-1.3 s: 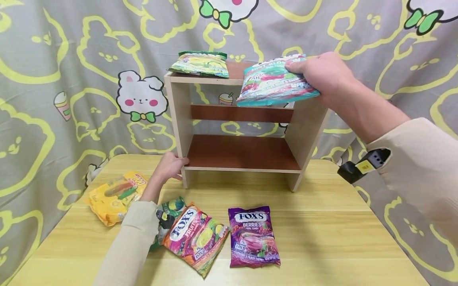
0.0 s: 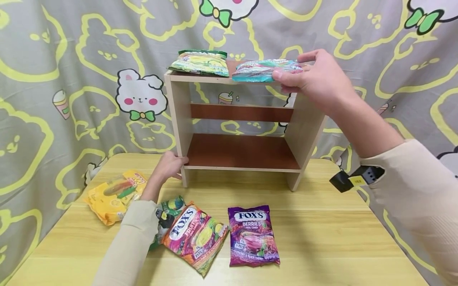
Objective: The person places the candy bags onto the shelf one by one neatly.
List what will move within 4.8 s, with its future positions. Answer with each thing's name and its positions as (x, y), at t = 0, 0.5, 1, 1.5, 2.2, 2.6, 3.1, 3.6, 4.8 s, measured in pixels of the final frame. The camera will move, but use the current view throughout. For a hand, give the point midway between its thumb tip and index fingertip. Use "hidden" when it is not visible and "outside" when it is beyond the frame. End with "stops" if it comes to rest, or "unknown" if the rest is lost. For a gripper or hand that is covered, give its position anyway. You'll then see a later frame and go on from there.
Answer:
teal Fox's mint candy bag: (267, 71) (262, 70) (257, 68) stops
right hand: (288, 64) (280, 69) (275, 70) (261, 71) (252, 80) (257, 80) (256, 83) (259, 83) (270, 137)

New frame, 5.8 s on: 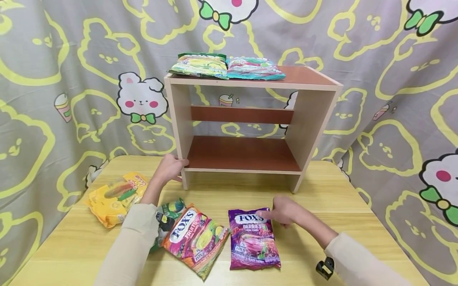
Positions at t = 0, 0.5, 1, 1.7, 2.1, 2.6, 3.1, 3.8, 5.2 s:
purple Fox's berries candy bag: (253, 238) (254, 237) (262, 227) (268, 221) (268, 221) (267, 220) (267, 218) (266, 214) (274, 194)
right hand: (267, 220) (265, 229) (270, 216) (274, 210) (274, 217) (272, 217) (270, 208) (267, 207) (275, 187)

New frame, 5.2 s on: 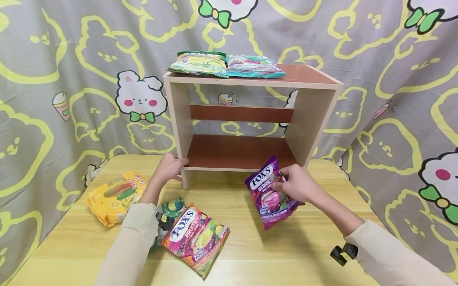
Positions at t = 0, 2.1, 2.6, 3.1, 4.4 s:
purple Fox's berries candy bag: (273, 193) (339, 82) (331, 79) (325, 77) (314, 73)
right hand: (275, 186) (353, 66) unknown

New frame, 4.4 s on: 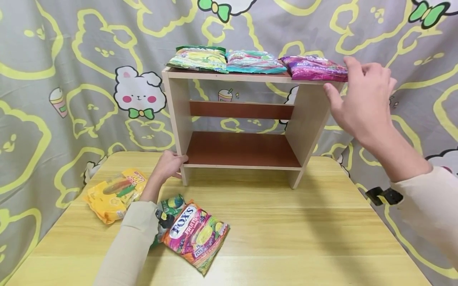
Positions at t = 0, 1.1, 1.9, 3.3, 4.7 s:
purple Fox's berries candy bag: (316, 69) (307, 66) stops
right hand: (339, 70) (318, 80) (316, 82) (332, 111) (303, 164)

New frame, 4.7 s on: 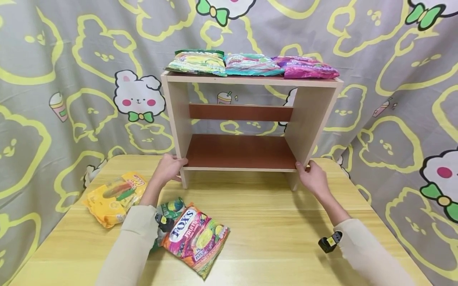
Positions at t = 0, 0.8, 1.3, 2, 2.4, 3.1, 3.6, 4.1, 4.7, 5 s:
left hand: (186, 161) (186, 161) (186, 161) (186, 162) (186, 162) (186, 162) (183, 172) (188, 193) (195, 215) (194, 216)

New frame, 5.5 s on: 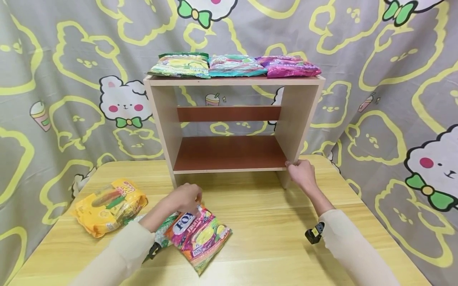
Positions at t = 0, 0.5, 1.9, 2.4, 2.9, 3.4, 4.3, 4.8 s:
orange and pink Fox's fruits candy bag: (198, 237) (221, 224) (235, 221) (233, 221) (233, 221) (233, 221) (233, 220) (234, 217)
left hand: (199, 212) (224, 204) (249, 200) (229, 195) (223, 207) (226, 213) (227, 211) (228, 200)

